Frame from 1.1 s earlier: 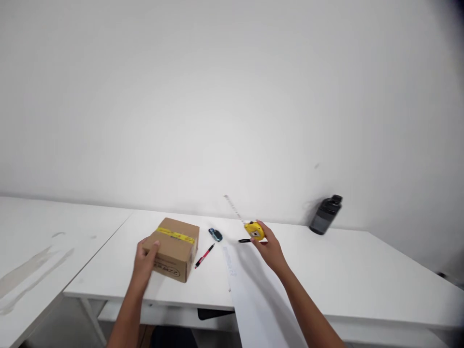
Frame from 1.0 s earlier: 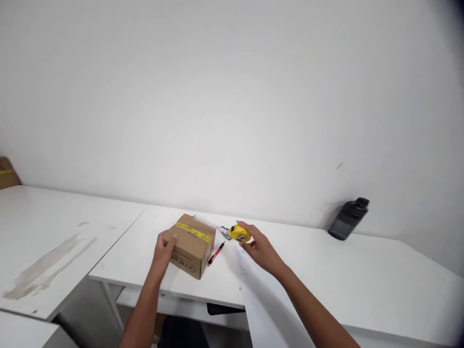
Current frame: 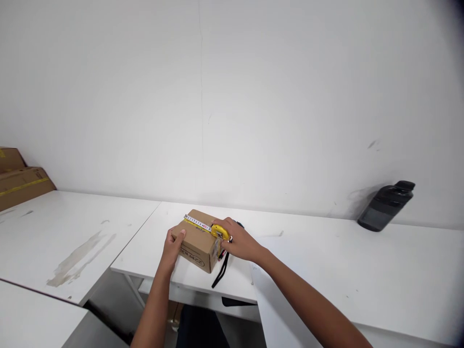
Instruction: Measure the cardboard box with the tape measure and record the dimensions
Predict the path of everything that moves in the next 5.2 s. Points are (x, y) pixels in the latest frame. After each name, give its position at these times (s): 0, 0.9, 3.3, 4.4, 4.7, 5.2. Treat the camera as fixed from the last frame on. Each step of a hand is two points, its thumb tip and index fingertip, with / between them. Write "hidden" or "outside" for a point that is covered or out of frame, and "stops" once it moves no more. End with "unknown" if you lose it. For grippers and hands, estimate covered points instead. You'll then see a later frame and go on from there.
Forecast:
cardboard box with yellow tape: (199, 240) (201, 239) hidden (174, 232) stops
yellow tape measure: (220, 232) (221, 234) (199, 218) (282, 229) (329, 253) (327, 252)
red and black pen: (218, 251) (218, 251) (218, 251) (218, 251) (218, 251) (284, 258)
white paper sheets: (284, 298) (284, 298) (284, 298) (284, 298) (284, 298) (289, 290)
right hand: (226, 242)/(211, 224) (226, 243)/(213, 225) (210, 226)/(195, 211) (286, 235)/(284, 222) (341, 260)/(342, 252) (274, 254)/(270, 249)

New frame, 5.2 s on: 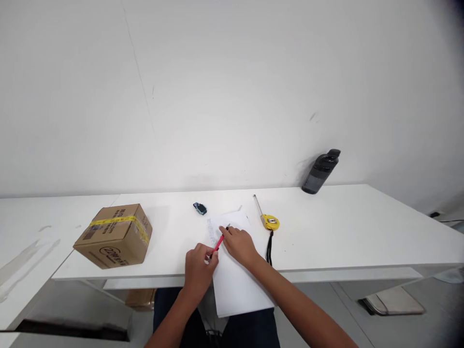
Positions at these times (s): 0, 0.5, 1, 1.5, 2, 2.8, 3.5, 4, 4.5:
cardboard box with yellow tape: (115, 235) (115, 235) (115, 235) (115, 235) (115, 235) (115, 235) (115, 235) (115, 235) (119, 247)
red and black pen: (218, 243) (236, 229) (230, 236) (226, 244) (226, 244) (227, 242) (228, 242) (198, 235) (198, 235)
left hand: (214, 253)/(213, 256) (209, 213)/(204, 205) (211, 243)/(202, 227) unknown
right hand: (227, 234)/(224, 230) (230, 218)/(225, 223) (215, 234)/(218, 244) (212, 242)/(219, 253) (213, 242)/(222, 251) (214, 240)/(225, 248) (215, 240)/(226, 248) (248, 225)/(249, 215) (264, 217)/(271, 223)

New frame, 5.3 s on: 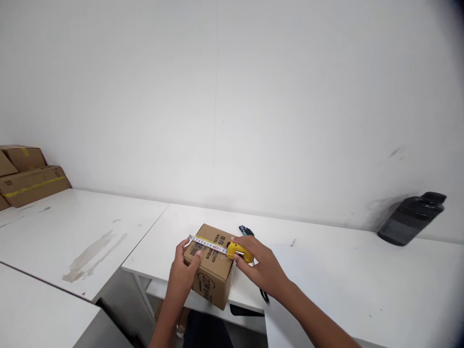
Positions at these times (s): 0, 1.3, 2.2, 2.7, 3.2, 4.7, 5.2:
cardboard box with yellow tape: (212, 263) (225, 249) (191, 258) (186, 247) stops
yellow tape measure: (240, 252) (237, 271) (235, 253) (247, 234) (340, 257) (347, 257) (347, 257)
red and black pen: (247, 254) (247, 254) (247, 254) (247, 254) (247, 254) (292, 269) (295, 268)
left hand: (198, 250)/(190, 240) (217, 259)/(217, 245) (161, 265)/(162, 262) (150, 278)/(153, 274) (250, 318)/(251, 309) (264, 288)/(271, 277) (264, 288)/(271, 277)
right hand: (238, 254)/(231, 240) (235, 267)/(225, 257) (233, 256)/(228, 244) (246, 234)/(244, 225) (337, 255)/(336, 250) (279, 259)/(285, 274) (280, 258)/(283, 273)

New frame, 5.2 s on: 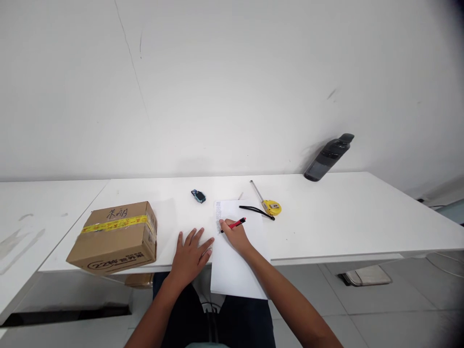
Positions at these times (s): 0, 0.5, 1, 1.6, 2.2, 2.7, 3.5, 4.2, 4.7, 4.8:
cardboard box with yellow tape: (115, 237) (115, 237) (115, 237) (115, 237) (110, 245) (154, 237) (158, 236) (154, 237) (166, 230) (165, 222)
yellow tape measure: (272, 207) (272, 207) (272, 207) (272, 207) (265, 208) (196, 226) (172, 242) (169, 243) (175, 218) (172, 217)
red and black pen: (233, 225) (235, 224) (235, 225) (235, 227) (175, 272) stops
right hand: (220, 221)/(223, 233) (222, 220)/(225, 232) (222, 220)/(225, 233) (224, 219)/(224, 232) (267, 204)/(274, 210) (203, 226)/(206, 214) (183, 228)/(181, 217) (187, 231)/(194, 201) (186, 215)/(184, 186) (184, 215)/(178, 188)

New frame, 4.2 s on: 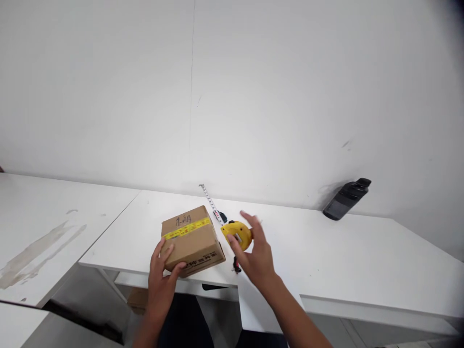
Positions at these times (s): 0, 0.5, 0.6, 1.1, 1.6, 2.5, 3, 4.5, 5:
cardboard box with yellow tape: (192, 241) (196, 239) (198, 230) stops
yellow tape measure: (237, 235) (227, 221) (226, 221) (296, 240) (310, 244) (314, 249) stops
red and black pen: (236, 265) (236, 265) (236, 265) (236, 265) (253, 247) (271, 250) (265, 252) (263, 253) (262, 255)
left hand: (182, 260)/(175, 246) (179, 266)/(175, 252) (179, 268)/(176, 254) (182, 282)/(184, 269) (241, 260)/(241, 259) (238, 269)/(239, 258) (237, 269)/(241, 261) stops
right hand: (232, 236)/(244, 211) (226, 225)/(227, 199) (224, 224)/(221, 200) (295, 235)/(302, 227) (305, 238)/(307, 230) (247, 255)/(247, 259) (246, 260)/(245, 263) (248, 260)/(249, 264) (248, 260)/(249, 265)

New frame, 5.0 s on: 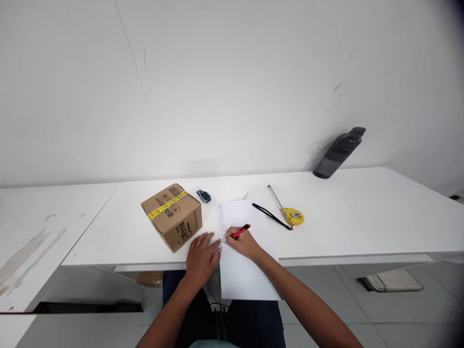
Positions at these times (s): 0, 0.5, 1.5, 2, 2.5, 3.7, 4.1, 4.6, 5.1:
cardboard box with yellow tape: (173, 217) (173, 217) (175, 218) (175, 219) (174, 216) (179, 225) (163, 239) (170, 234) (165, 230)
yellow tape measure: (293, 216) (293, 216) (191, 212) (188, 215) (205, 212) (204, 223) (210, 206) (187, 213) (288, 219)
red and black pen: (239, 232) (225, 235) stops
left hand: (217, 248)/(222, 240) (213, 250)/(213, 233) (181, 228)/(171, 213) (181, 228)/(172, 214) (191, 225)/(177, 212) (179, 241)/(176, 221) (147, 271)/(128, 257) (153, 267)/(153, 254) (197, 287)/(198, 279)
right hand: (227, 239)/(229, 243) (243, 213)/(236, 201) (202, 218)/(183, 208) (202, 220)/(180, 213) (210, 214)/(199, 195) (205, 235)/(198, 238) (208, 216)/(212, 194) (192, 221)/(187, 203) (287, 218)/(294, 217)

